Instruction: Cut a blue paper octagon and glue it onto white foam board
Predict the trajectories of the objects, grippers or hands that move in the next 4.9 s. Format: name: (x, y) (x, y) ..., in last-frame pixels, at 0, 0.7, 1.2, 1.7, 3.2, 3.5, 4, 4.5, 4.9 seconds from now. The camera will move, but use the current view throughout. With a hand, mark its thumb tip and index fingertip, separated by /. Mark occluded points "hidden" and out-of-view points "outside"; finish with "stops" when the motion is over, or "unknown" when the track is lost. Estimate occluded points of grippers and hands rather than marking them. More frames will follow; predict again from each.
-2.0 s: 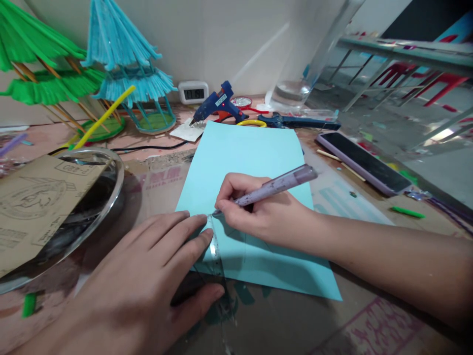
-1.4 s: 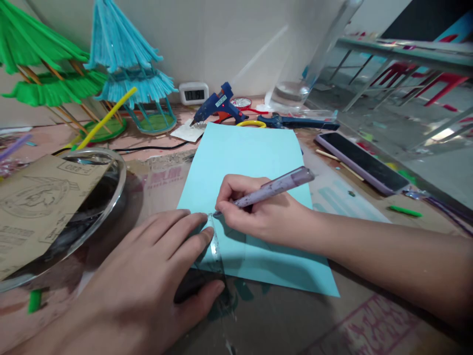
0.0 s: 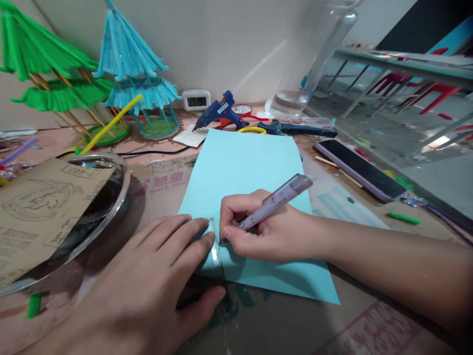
light blue paper sheet: (251, 201) (251, 201) (251, 201) (251, 201) (254, 198) (268, 206) (269, 203) (270, 203) (279, 215)
purple pen: (268, 208) (272, 180) (279, 174) (260, 212) (315, 162) (303, 140) (309, 140) (312, 138) (319, 149)
clear triangular ruler: (208, 267) (204, 272) (201, 272) (192, 255) (187, 262) (191, 269) (182, 250) (191, 252) (198, 264)
left hand: (206, 276)/(213, 241) (209, 279)/(209, 246) (210, 283)/(206, 229) (196, 264)/(202, 221) (193, 250)/(199, 210) (188, 252)/(207, 217) (179, 237)/(196, 212) (194, 252)/(199, 215) (205, 268)/(203, 223)
right hand: (230, 241)/(235, 241) (231, 203)/(235, 206) (232, 176)/(229, 184) (239, 244)/(237, 214) (278, 161)/(295, 156) (283, 145)/(296, 136) (296, 146)/(303, 137) (295, 145)/(303, 137) (303, 158)/(310, 151)

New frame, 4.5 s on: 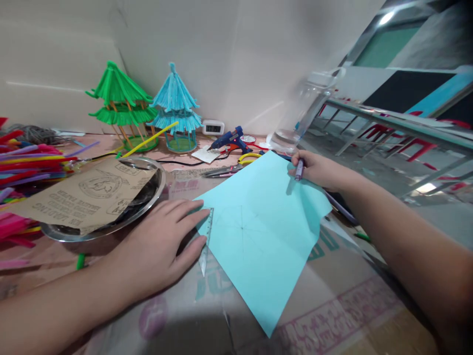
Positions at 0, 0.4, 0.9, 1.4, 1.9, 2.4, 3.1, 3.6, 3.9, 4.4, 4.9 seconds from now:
light blue paper sheet: (265, 217) (272, 228) (268, 211) (273, 218) stops
purple pen: (300, 168) (304, 176) (305, 169) (312, 174) (311, 169) (273, 200) (268, 207) stops
clear triangular ruler: (201, 239) (206, 249) (204, 237) (207, 247) (212, 256) (212, 253) (216, 258) stops
left hand: (204, 238)/(209, 213) (212, 251)/(212, 219) (209, 244)/(209, 212) (211, 257)/(216, 222) (206, 252)/(218, 226) (208, 253)/(218, 229) (216, 264)/(223, 236) (208, 266)/(223, 239) (208, 264)/(226, 240) (209, 264)/(226, 240) (215, 264)/(226, 240)
right hand: (287, 171)/(293, 166) (292, 182)/(298, 177) (290, 172)/(300, 170) (292, 172)/(306, 175) (294, 168)/(307, 169) (245, 185)/(228, 206) (235, 211)/(231, 207) (236, 209)/(239, 212) stops

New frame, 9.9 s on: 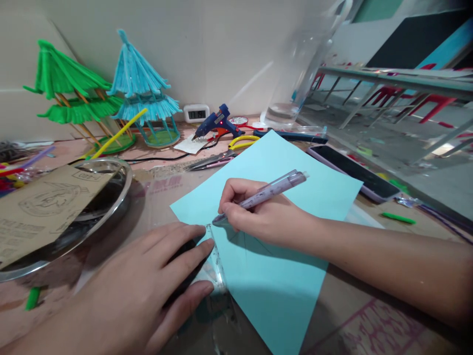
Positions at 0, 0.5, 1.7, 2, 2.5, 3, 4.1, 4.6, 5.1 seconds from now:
purple pen: (261, 197) (260, 198) (260, 198) (259, 198) (259, 198) (258, 200) (258, 201) (258, 202) (263, 208)
left hand: (204, 287)/(215, 248) (204, 287)/(215, 248) (207, 282)/(216, 249) (205, 283)/(215, 251) (206, 285)/(217, 248) (207, 285)/(217, 250) (209, 284)/(216, 258) stops
right hand: (225, 210)/(228, 216) (223, 211)/(227, 217) (223, 211)/(227, 217) (222, 212)/(226, 217) (223, 212)/(227, 218) (222, 214)/(227, 220) (223, 215)/(227, 221) (223, 219)/(229, 221) (225, 226)/(231, 229)

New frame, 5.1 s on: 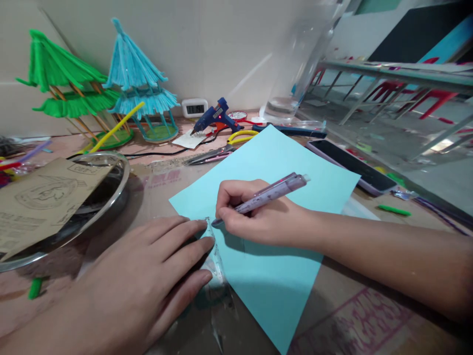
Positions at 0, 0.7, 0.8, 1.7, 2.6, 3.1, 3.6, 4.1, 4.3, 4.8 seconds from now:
purple pen: (260, 200) (263, 204) (263, 203) (264, 187) (246, 217) (263, 178) (275, 150) (281, 144) (281, 146) (311, 145)
clear triangular ruler: (208, 265) (208, 265) (208, 265) (196, 269) (186, 258) (193, 263) (196, 269) (195, 268) (181, 268) (181, 269)
left hand: (206, 277)/(215, 249) (207, 273)/(216, 246) (208, 273)/(216, 246) (201, 278)/(196, 268) (195, 254)/(197, 211) (198, 264)/(203, 227) (202, 274)/(205, 237) (202, 278)/(205, 243) (195, 272)/(201, 237) (194, 274)/(195, 243)
right hand: (223, 218)/(229, 221) (228, 231)/(232, 232) (227, 232)/(231, 233) (227, 204)/(229, 206) (242, 276)/(212, 207) (234, 182)/(239, 166) (259, 160)/(260, 145) (268, 146)/(270, 141) (272, 148)/(273, 144) (251, 125)/(245, 157)

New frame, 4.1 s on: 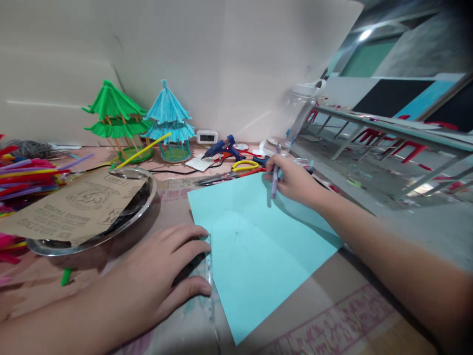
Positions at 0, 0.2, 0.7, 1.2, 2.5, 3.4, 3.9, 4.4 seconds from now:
purple pen: (276, 177) (275, 179) (291, 188) (255, 213) (264, 211) stops
clear triangular ruler: (202, 271) (191, 270) (192, 270) (190, 270) (204, 265) (206, 271) (206, 267) (200, 258)
left hand: (207, 281)/(211, 253) (201, 276)/(207, 247) (201, 276)/(203, 252) (203, 255)/(200, 234) (182, 273)/(205, 257) (175, 273)/(210, 256) (175, 266)/(209, 253) unknown
right hand: (266, 177)/(267, 174) (269, 180)/(269, 176) (256, 172)/(249, 189) (232, 206)/(221, 202) (228, 202)/(215, 210) stops

